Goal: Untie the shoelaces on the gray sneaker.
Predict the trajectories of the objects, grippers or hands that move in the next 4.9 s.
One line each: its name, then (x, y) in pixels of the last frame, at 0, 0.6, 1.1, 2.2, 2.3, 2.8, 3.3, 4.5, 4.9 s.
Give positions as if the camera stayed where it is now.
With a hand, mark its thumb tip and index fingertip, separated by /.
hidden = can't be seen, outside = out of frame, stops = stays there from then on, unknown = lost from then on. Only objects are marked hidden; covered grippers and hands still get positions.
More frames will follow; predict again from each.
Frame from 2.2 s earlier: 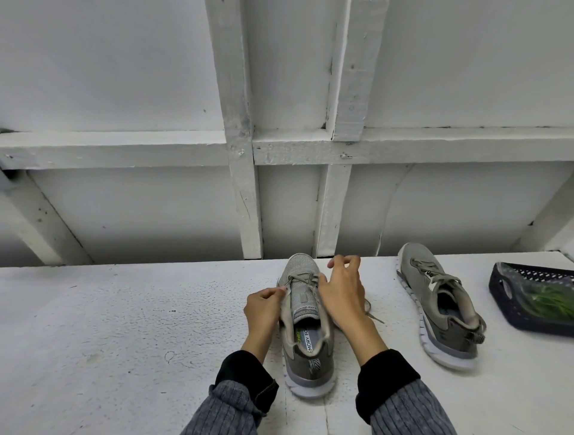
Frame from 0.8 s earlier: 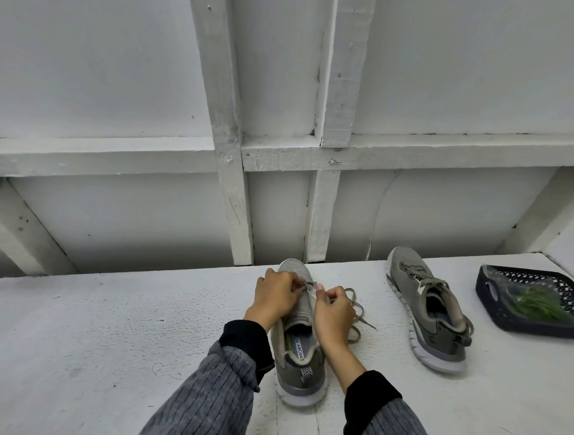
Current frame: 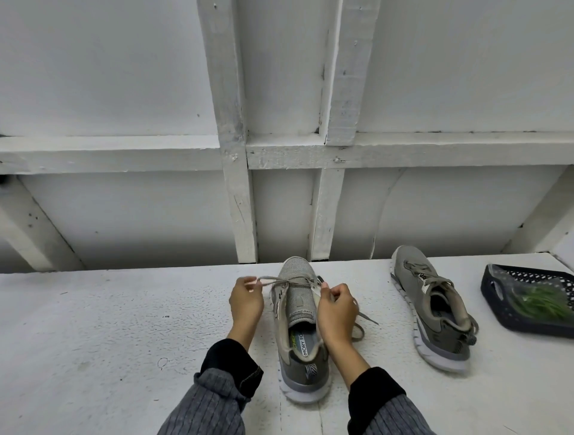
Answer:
gray shoelace: (289, 282) (308, 283) (273, 270) (270, 275) (270, 276) (264, 280) (262, 278) (249, 285) (253, 280)
left hand: (257, 281)/(257, 280) (304, 285)/(303, 283) (235, 254)/(239, 255) (300, 279)/(298, 279) (302, 279)/(300, 284) (229, 254)/(238, 256) (260, 289)/(257, 286) (212, 262)/(216, 263) (254, 280)/(251, 264)
right hand: (326, 282)/(326, 296) (326, 282)/(326, 296) (326, 282)/(325, 297) (326, 283)/(326, 296) (325, 283)/(325, 296) (325, 281)/(325, 297) (325, 282)/(325, 297) (312, 306)/(304, 286) (311, 306)/(304, 287)

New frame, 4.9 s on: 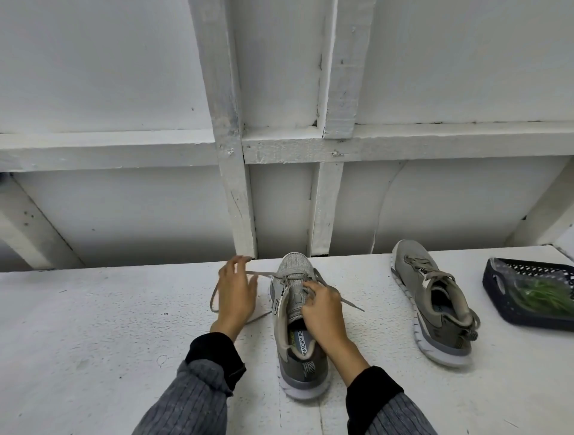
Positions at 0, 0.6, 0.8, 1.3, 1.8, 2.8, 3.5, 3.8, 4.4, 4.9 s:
gray shoelace: (251, 276) (237, 287) (254, 280) (253, 286) (253, 284) (278, 280) (257, 277) (250, 285) (246, 283) (232, 289)
left hand: (253, 276)/(250, 260) (276, 273)/(276, 278) (257, 270)/(262, 271) (242, 273)/(240, 265) (278, 276)/(282, 275) (271, 276)/(274, 280) (231, 271)/(237, 272) (239, 274)/(235, 263) (230, 265)/(236, 266) (280, 272)/(286, 268)
right hand: (311, 302)/(304, 283) (309, 282)/(314, 288) (310, 281)/(314, 287) (305, 278)/(316, 287) (325, 293)/(318, 286) (368, 280)/(363, 274) (309, 281)/(309, 290) stops

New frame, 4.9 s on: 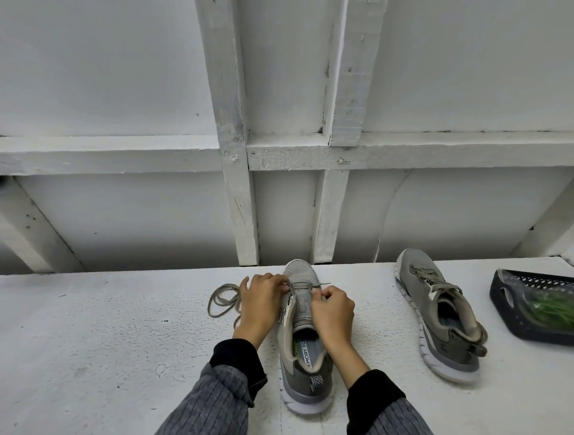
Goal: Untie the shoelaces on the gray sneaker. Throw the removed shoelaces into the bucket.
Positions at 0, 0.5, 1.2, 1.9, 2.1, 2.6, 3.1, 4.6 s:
gray sneaker: (303, 335) (303, 336) (302, 335) (330, 328) (330, 328) (335, 330) stops
gray shoelace: (233, 297) (239, 296) (235, 298) (243, 302) (246, 304) (243, 302) (245, 301) (293, 305)
left hand: (283, 281)/(288, 276) (245, 284)/(251, 284) (252, 294)/(258, 301) (248, 303)/(249, 307) (251, 299)/(253, 301) (238, 303)/(241, 302) (240, 296)/(242, 295) (318, 291)/(328, 303)
right hand: (316, 289)/(314, 300) (315, 289)/(314, 302) (314, 294)/(312, 294) (335, 287)/(343, 278) (331, 279)/(332, 270) (290, 283)/(284, 283) (280, 292)/(272, 289) (345, 275)/(348, 288)

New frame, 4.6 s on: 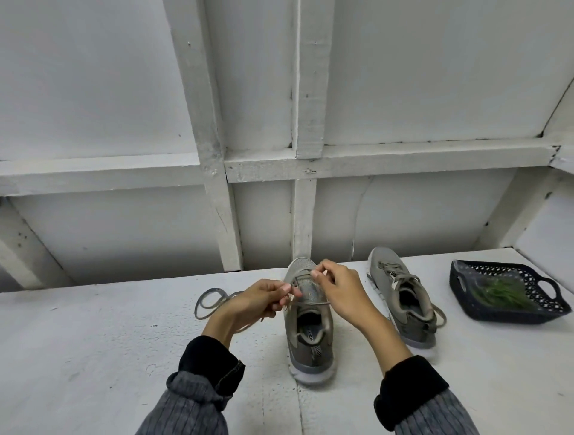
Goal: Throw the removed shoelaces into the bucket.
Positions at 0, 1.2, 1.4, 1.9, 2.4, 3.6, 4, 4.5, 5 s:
gray shoelace: (269, 299) (357, 286) (356, 284) (367, 279) (350, 258) (347, 276) (317, 278) (300, 260) (305, 255)
left hand: (291, 285)/(300, 295) (347, 242)/(360, 248) (309, 239)/(318, 229) (355, 262)/(364, 268) (320, 225)/(335, 222) (335, 255)/(344, 285) (309, 248)/(318, 264) (279, 228)/(305, 235) (262, 229)/(313, 246)
right hand: (314, 269)/(316, 281) (380, 267)/(379, 284) (384, 289)/(385, 291) (407, 255)/(409, 274) (378, 276)/(385, 294) (358, 255)/(360, 273) (330, 288)/(333, 303) (320, 295)/(323, 313) (334, 275)/(337, 291)

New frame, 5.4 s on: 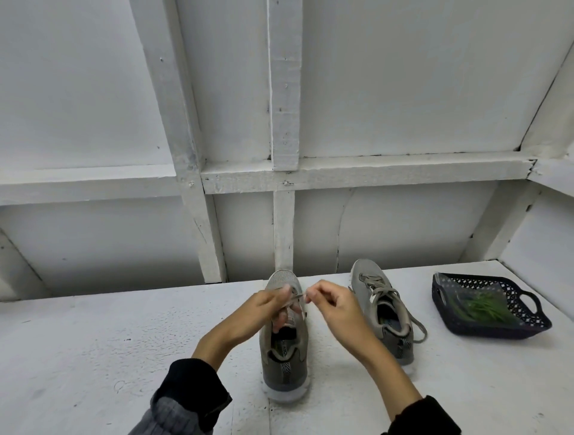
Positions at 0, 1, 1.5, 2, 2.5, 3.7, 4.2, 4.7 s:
gray shoelace: (292, 300) (289, 294) (290, 298) (296, 294) (298, 295) (301, 296) (312, 294) (315, 293)
left hand: (290, 280)/(301, 312) (281, 275)/(273, 290) (287, 277)/(278, 292) (290, 273)/(287, 295) (296, 273)/(292, 293) (300, 275)/(301, 294) (302, 277)/(299, 296) (305, 280)/(310, 296)
right hand: (306, 288)/(306, 303) (294, 299)/(294, 299) (294, 299)/(293, 308) (306, 297)/(303, 297) (311, 290)/(306, 285) (309, 295)/(312, 294) (320, 288)/(320, 288) (326, 284)/(322, 286)

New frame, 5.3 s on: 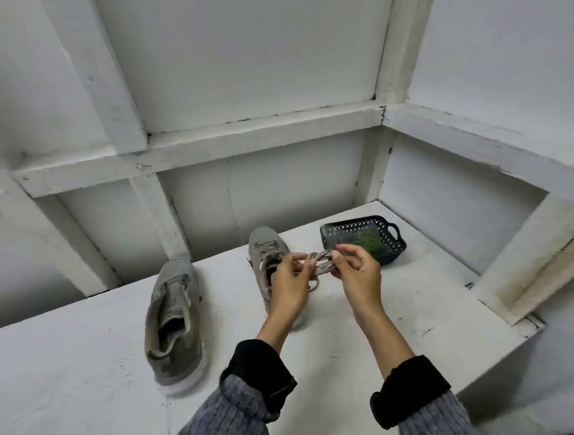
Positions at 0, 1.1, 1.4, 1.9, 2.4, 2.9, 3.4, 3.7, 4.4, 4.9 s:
gray sneaker: (175, 325) (175, 325) (177, 318) (147, 332) (63, 372) (55, 373) stops
gray sneaker: (272, 272) (272, 272) (279, 277) (251, 285) (182, 314) (181, 319) stops
gray shoelace: (320, 263) (392, 307) stops
gray shoelace: (269, 252) (269, 252) (269, 252) (269, 252) (269, 252) (192, 286) (182, 285) (183, 286) (188, 288) (189, 286)
left hand: (312, 258)/(311, 259) (311, 257)/(315, 254) (204, 296)/(192, 288) (161, 308)/(155, 307) (81, 356)/(72, 345) (166, 297)/(170, 290) (129, 283)/(130, 287) (108, 285)/(94, 287) (163, 295)/(164, 294) (170, 297)/(166, 297)
right hand: (333, 252)/(334, 249) (355, 262)/(347, 257) (269, 278)/(271, 276) (231, 295)/(236, 279) (153, 343)/(161, 318) (197, 295)/(196, 285) (198, 265)/(195, 291) (189, 284)/(188, 285) (216, 285)/(230, 280) (186, 291)/(190, 289)

